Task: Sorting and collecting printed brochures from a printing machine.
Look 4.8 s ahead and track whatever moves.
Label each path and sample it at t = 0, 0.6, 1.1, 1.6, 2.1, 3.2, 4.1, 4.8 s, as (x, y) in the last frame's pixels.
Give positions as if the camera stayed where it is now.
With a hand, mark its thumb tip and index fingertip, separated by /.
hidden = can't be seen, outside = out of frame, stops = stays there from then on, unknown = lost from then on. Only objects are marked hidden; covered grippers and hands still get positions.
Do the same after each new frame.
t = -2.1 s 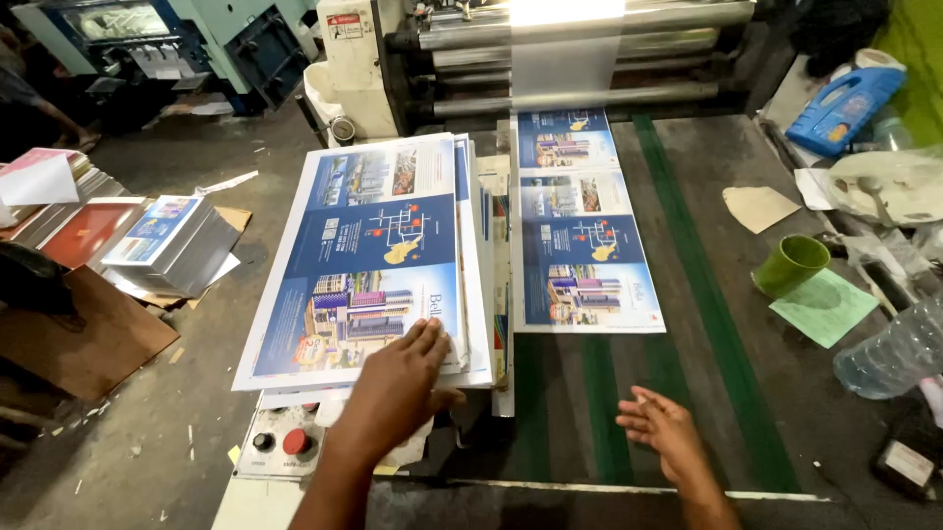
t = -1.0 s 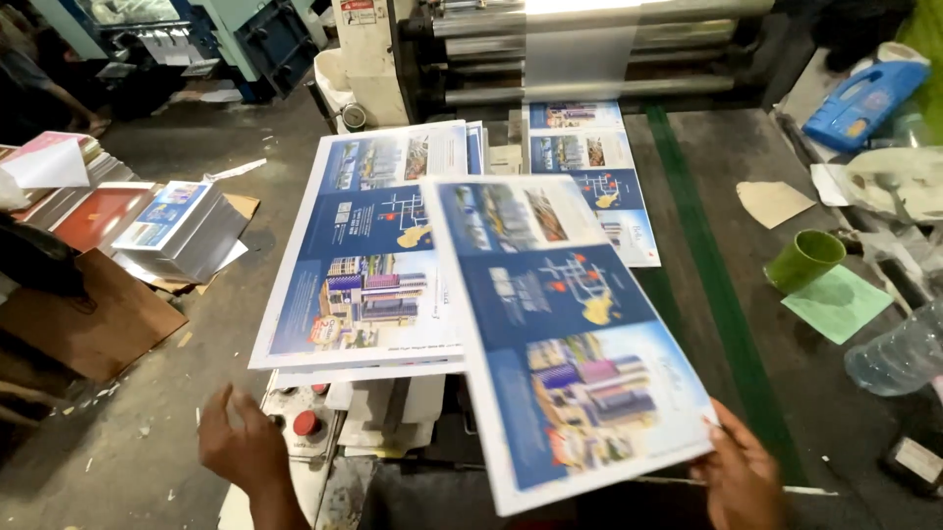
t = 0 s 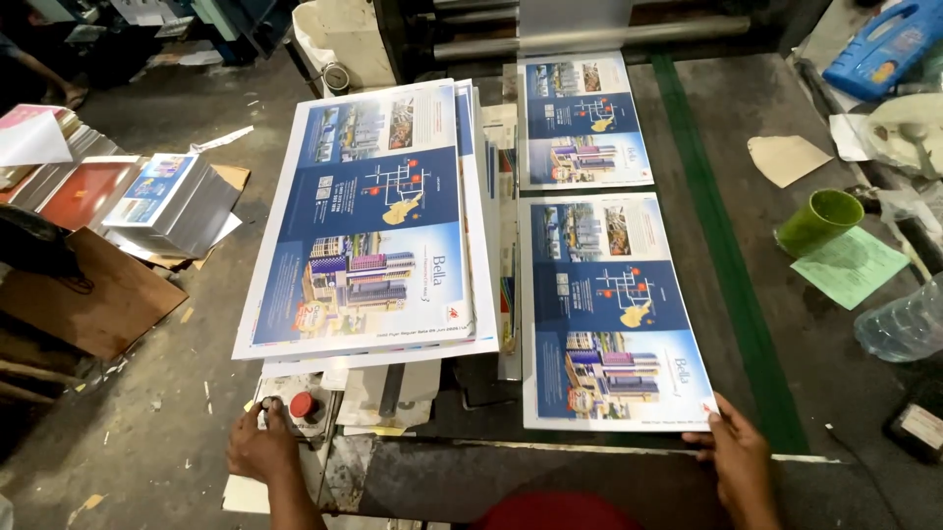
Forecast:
blue printed brochure sheet: (611, 302) (606, 249) (626, 177) (626, 177) (626, 177) (626, 177) (626, 177) hidden
blue printed brochure sheet: (368, 209) (368, 209) (368, 209) (365, 201) (549, 233) (571, 141) stops
blue printed brochure sheet: hidden hidden hidden (438, 276) (438, 276) (374, 208) (630, 306) (619, 294)
blue printed brochure sheet: hidden hidden hidden hidden hidden (263, 261) (263, 261) (409, 221)
left hand: (276, 403)/(262, 409) (249, 393)/(214, 398) (438, 365)/(401, 307) (383, 295)/(383, 286) (540, 380)/(537, 352) (449, 320)/(447, 298) (427, 339)/(411, 291) (460, 350)/(458, 330)
right hand: (712, 418)/(712, 398) (687, 349)/(694, 331) (674, 334)/(682, 315) (601, 372)/(591, 354) (652, 361)/(646, 346) (643, 349)/(643, 335) (757, 431)/(753, 406) (711, 410)/(705, 399)

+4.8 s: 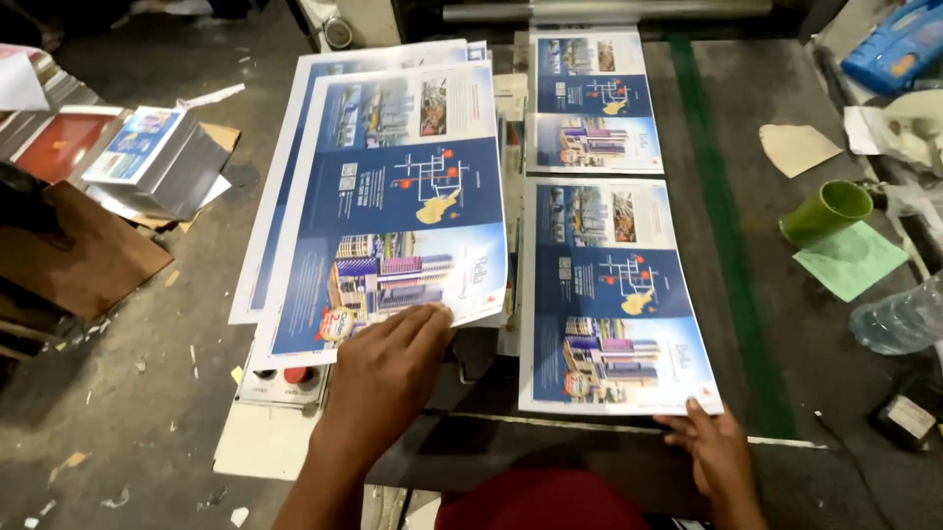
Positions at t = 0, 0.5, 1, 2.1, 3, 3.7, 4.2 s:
blue printed brochure sheet: (611, 286) (610, 74) (610, 74) (610, 74) (610, 74) (610, 74) hidden
blue printed brochure sheet: (395, 199) (321, 258) (511, 269) (613, 309) (704, 98) stops
blue printed brochure sheet: (280, 206) (280, 206) (280, 206) (280, 206) (280, 206) (494, 208) (624, 276)
left hand: (444, 336)/(443, 316) (530, 386)/(521, 362) (270, 393)/(269, 390) (255, 373)/(238, 381) (418, 326)/(390, 271) (578, 376)/(581, 334) (435, 317)/(406, 264)
right hand: (691, 400)/(686, 389) (658, 376)/(668, 354) (678, 391)/(680, 354) (696, 446)/(695, 430) (668, 349)/(666, 334) (597, 359)/(588, 362) (712, 416)/(703, 401)

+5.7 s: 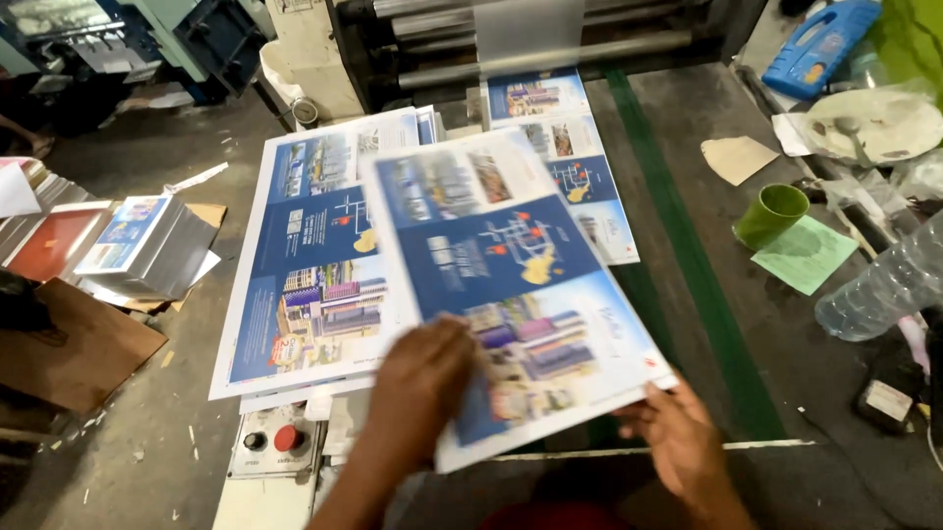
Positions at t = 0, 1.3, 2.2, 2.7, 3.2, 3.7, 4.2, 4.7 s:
blue printed brochure sheet: (508, 272) (547, 164) (547, 164) (547, 164) (547, 164) (547, 164) hidden hidden
blue printed brochure sheet: (309, 243) (370, 258) (612, 339) (588, 317) (508, 142) stops
blue printed brochure sheet: hidden (245, 278) (245, 278) (345, 250) (359, 261) (480, 275) (609, 335) (585, 313)
blue printed brochure sheet: hidden hidden hidden hidden (327, 246) (327, 246) (327, 246) (348, 247)
left hand: (473, 366)/(471, 347) (485, 353)/(480, 340) (393, 356)/(387, 319) (401, 336)/(401, 325) (432, 353)/(426, 340) (500, 395)/(484, 365) (396, 351)/(394, 320) (405, 339)/(401, 326)
right hand: (653, 389)/(641, 371) (608, 377)/(604, 355) (738, 456)/(735, 434) (688, 425)/(688, 405) (638, 402)/(640, 378) (633, 376)/(620, 358) (730, 455)/(723, 437) (672, 428)/(666, 414)

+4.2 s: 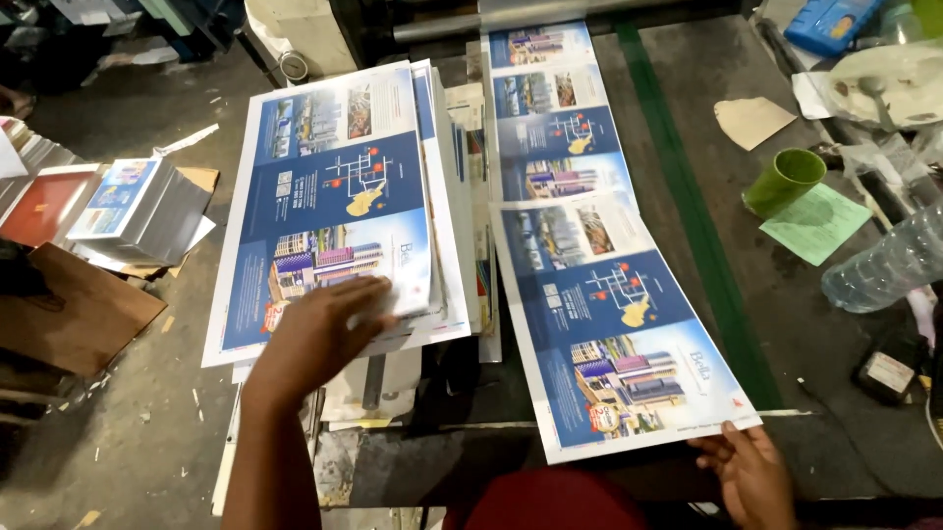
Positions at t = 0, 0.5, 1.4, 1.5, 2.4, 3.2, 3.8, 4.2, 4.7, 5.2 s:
blue printed brochure sheet: (611, 306) (589, 284) (582, 194) (582, 194) (582, 194) (582, 194) (582, 194) hidden hidden hidden
blue printed brochure sheet: (332, 199) (334, 208) (425, 264) (490, 268) (593, 310) (568, 221) (562, 121) stops
blue printed brochure sheet: hidden hidden (266, 235) (266, 235) (266, 235) (266, 235) (314, 199) (308, 190) (542, 203) (569, 206)
blue printed brochure sheet: hidden hidden hidden hidden hidden hidden (397, 296) (397, 296) (397, 296) (322, 199)
left hand: (394, 321)/(391, 290) (402, 310)/(399, 297) (508, 414)/(497, 386) (360, 375)/(348, 345) (254, 406)/(240, 416) (399, 347)/(375, 299) (353, 294)/(345, 288) (333, 275)/(334, 280) (426, 341)/(427, 319) (353, 322)/(356, 305)
right hand: (728, 426)/(721, 408) (671, 400)/(666, 386) (611, 363)/(596, 343) (651, 369)/(639, 352) (700, 431)/(695, 418) (645, 297)/(638, 293) (589, 353)/(578, 336) (560, 341)/(543, 318) (641, 323)/(631, 310) (639, 290)/(634, 280)

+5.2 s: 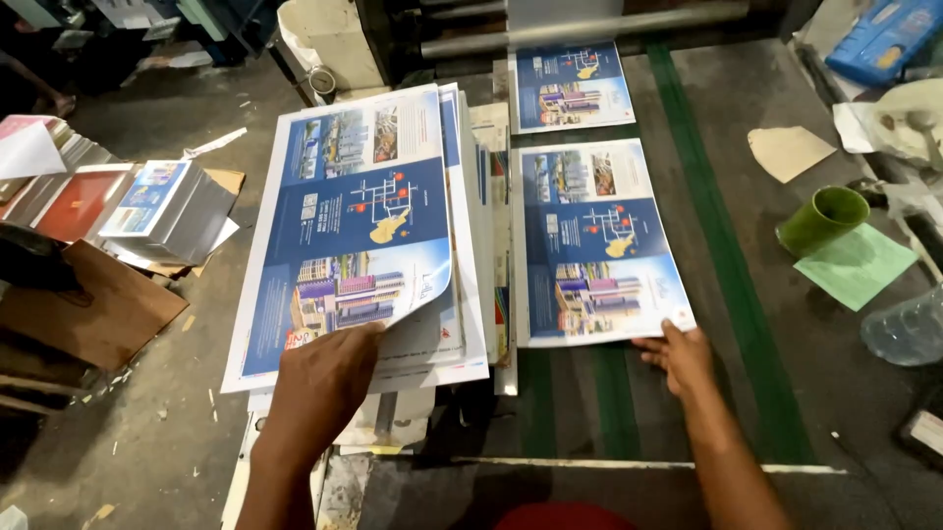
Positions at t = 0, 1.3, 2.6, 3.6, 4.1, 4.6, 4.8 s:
blue printed brochure sheet: (597, 236) (562, 81) (562, 81) hidden hidden hidden hidden
blue printed brochure sheet: (351, 224) (618, 288) (565, 78) (565, 78) (565, 78) hidden hidden
blue printed brochure sheet: (427, 331) (427, 331) (501, 228) (563, 116) stops
blue printed brochure sheet: hidden hidden (323, 234) (337, 230) (353, 215) (560, 247) (621, 279)
blue printed brochure sheet: hidden hidden hidden (421, 329) (421, 329) (421, 329) (378, 226)
left hand: (374, 347)/(377, 330) (423, 375)/(398, 332) (558, 408)/(550, 361) (366, 341)/(368, 324) (368, 286)/(363, 271) (493, 388)/(487, 350) (439, 380)/(410, 327)
right hand: (664, 321)/(659, 311) (705, 393)/(700, 380) (598, 363)/(588, 335) (665, 333)/(662, 322) (608, 356)/(594, 330) (659, 374)/(653, 353) (713, 407)/(707, 387)

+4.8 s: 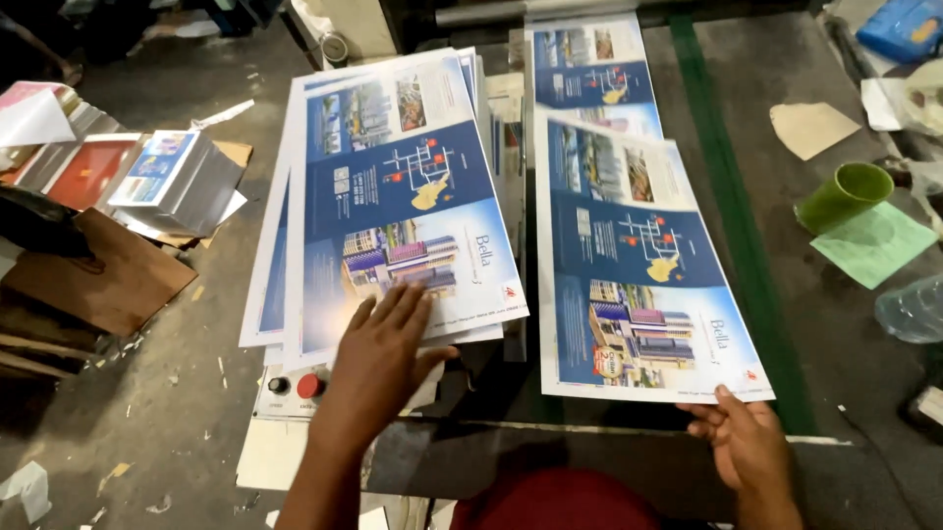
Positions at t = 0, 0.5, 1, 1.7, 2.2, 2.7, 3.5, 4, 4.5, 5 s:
blue printed brochure sheet: (637, 258) (611, 232) (612, 86) (612, 86) (612, 86) (612, 86) hidden hidden hidden hidden
blue printed brochure sheet: (395, 191) (402, 203) (485, 206) (658, 289) (630, 240) (606, 78) (606, 78) (606, 78) (606, 78) hidden
blue printed brochure sheet: hidden hidden (313, 203) (313, 203) (386, 203) (490, 245) (621, 292) (618, 244) stops
blue printed brochure sheet: hidden hidden hidden hidden hidden (355, 201) (355, 201) (355, 201) (375, 188) (495, 199)
left hand: (452, 350)/(424, 296) (414, 323)/(412, 312) (530, 363)/(534, 324) (450, 344)/(432, 301) (420, 329)/(426, 315) (614, 408)/(618, 376) (416, 344)/(401, 301) (416, 332)/(406, 314) (382, 283)/(383, 278) (593, 387)/(591, 348)
right hand: (723, 389)/(716, 369) (667, 319)/(663, 304) (597, 354)/(583, 322) (729, 421)/(724, 408) (671, 338)/(665, 330) (664, 365)/(645, 332) (735, 415)/(737, 394) (703, 357)/(726, 342) (658, 379)/(652, 355) (604, 353)/(589, 336)

